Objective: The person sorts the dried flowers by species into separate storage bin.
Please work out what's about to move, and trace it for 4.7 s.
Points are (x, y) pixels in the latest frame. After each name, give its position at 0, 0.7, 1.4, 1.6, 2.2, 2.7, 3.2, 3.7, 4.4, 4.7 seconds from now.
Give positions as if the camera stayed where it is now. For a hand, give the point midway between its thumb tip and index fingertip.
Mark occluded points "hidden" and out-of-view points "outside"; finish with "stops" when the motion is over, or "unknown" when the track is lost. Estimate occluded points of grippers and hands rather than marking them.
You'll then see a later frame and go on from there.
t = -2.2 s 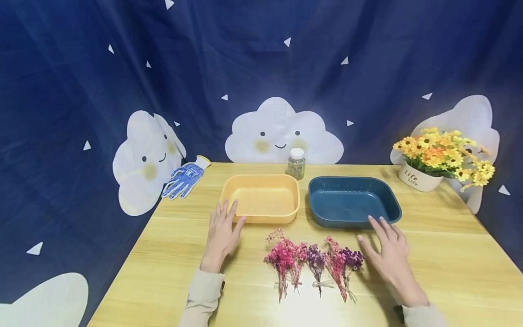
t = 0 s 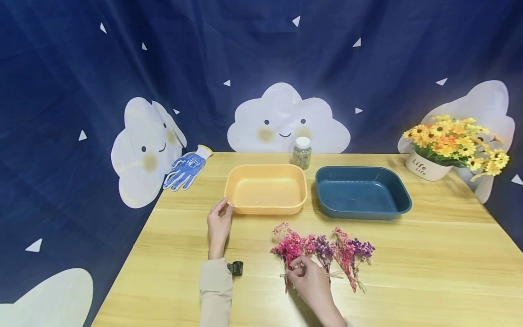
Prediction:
pink dried flower bunch: (288, 250) (291, 247) (292, 225) (293, 214) (293, 189) (290, 174) (283, 173) (273, 188) stops
right hand: (286, 273) (290, 274) (292, 252) (293, 239) (295, 209) (290, 193) (285, 187) (287, 189) (314, 236) (316, 266)

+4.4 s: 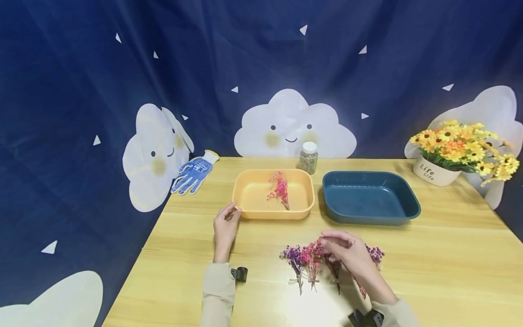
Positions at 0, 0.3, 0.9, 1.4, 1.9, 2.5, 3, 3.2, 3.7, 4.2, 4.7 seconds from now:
pink dried flower bunch: (312, 258) (312, 258) (312, 258) (313, 253) (314, 252) (312, 232) (302, 200) (297, 191) (291, 198) stops
right hand: (322, 240) (324, 270) (312, 286) (310, 281) (314, 281) (313, 258) (302, 216) (297, 206) (296, 202) (324, 232) (355, 270)

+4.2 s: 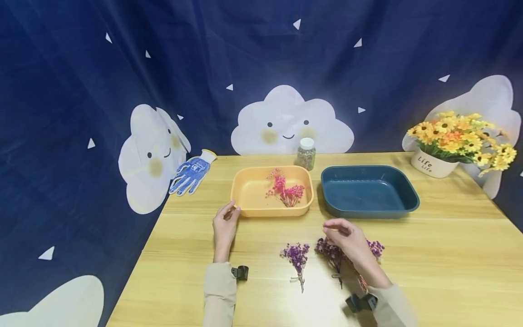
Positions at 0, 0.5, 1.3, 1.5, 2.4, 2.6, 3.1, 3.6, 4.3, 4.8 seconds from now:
pink dried flower bunch: (352, 246) (352, 246) (356, 252) (355, 252) (360, 248) (359, 248) (359, 248) (360, 244) (332, 212) (302, 190)
right hand: (323, 228) (356, 266) (358, 274) (358, 273) (360, 271) (360, 271) (359, 270) (359, 266) (334, 234) (305, 206)

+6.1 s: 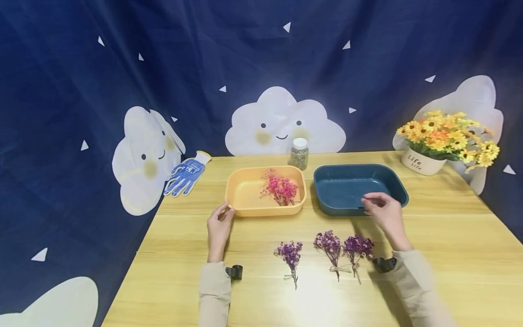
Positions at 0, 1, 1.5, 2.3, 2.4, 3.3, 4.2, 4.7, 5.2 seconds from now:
purple dried flower bunch: (290, 255) (290, 255) (290, 255) (291, 253) (291, 253) (293, 252) (300, 233) (319, 204) (338, 182)
left hand: (229, 207) (266, 238) (290, 260) (296, 268) (296, 268) (293, 267) (300, 249) (317, 219) (336, 193)
right hand: (364, 200) (404, 197) stops

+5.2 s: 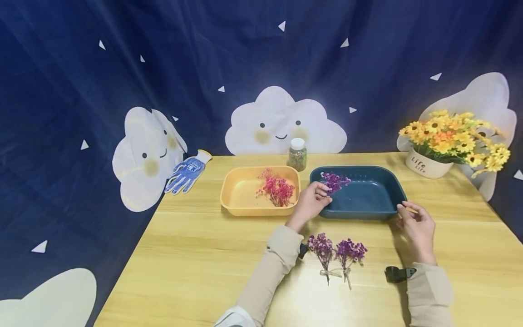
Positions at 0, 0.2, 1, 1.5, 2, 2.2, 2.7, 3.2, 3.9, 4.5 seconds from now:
purple dried flower bunch: (333, 183) (337, 199) stops
purple dried flower bunch: (323, 249) (323, 249) (323, 249) (323, 249) (323, 249) (323, 249) (323, 247) (321, 246) (318, 241) (322, 220)
left hand: (330, 195) (335, 192) (319, 213) (315, 247) (324, 263) (325, 264) (327, 265) (323, 264) (321, 259) (325, 238)

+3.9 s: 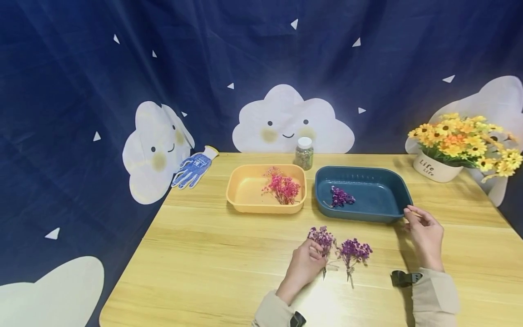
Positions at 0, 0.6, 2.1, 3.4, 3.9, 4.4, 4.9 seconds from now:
purple dried flower bunch: (323, 240) (328, 219) (332, 197) stops
left hand: (325, 258) (330, 237) (339, 210) (352, 267) (351, 268) (345, 266) (343, 263)

